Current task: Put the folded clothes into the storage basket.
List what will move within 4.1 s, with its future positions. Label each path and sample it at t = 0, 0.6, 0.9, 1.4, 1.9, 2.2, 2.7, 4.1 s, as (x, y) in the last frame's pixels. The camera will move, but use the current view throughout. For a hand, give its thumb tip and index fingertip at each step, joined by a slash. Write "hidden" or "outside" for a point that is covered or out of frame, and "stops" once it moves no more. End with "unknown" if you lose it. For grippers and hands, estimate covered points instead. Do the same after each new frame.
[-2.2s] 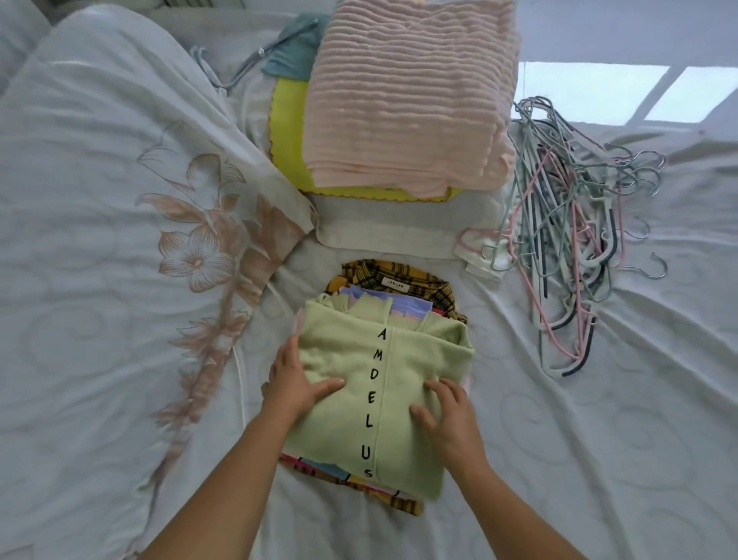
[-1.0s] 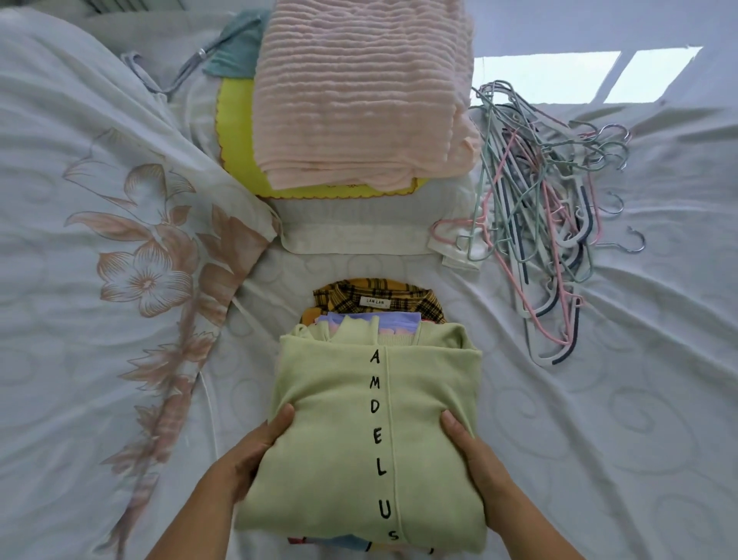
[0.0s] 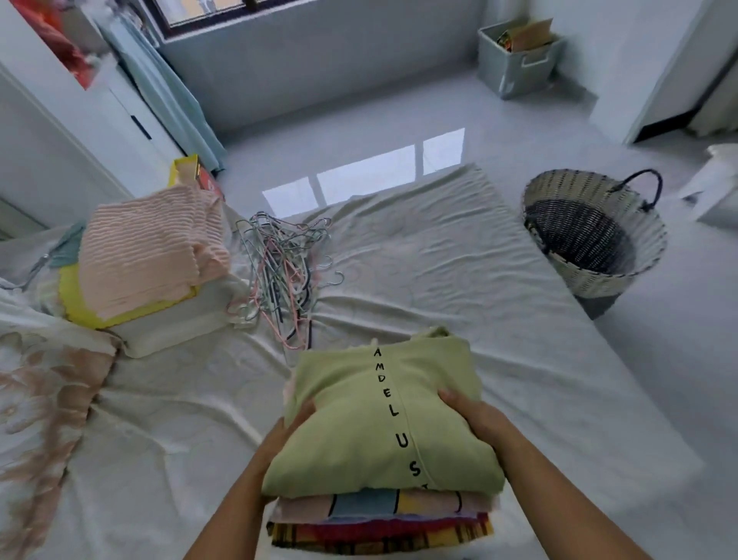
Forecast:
stack of folded clothes with light green top: (384, 433) (670, 336) outside (714, 227) (657, 185) (622, 209) (572, 241) (560, 275)
left hand: (333, 393)/(310, 395) (636, 266)/(570, 288) (727, 224)/(676, 245) (672, 191)/(630, 228) (641, 129)/(605, 167) (579, 187)/(567, 201) (544, 225)/(522, 238) (560, 265)/(545, 270)
right hand: (439, 391)/(447, 406) outside outside outside (691, 145)/(686, 174) (648, 165)/(653, 196) (597, 213)/(594, 234) (562, 249)/(562, 243)

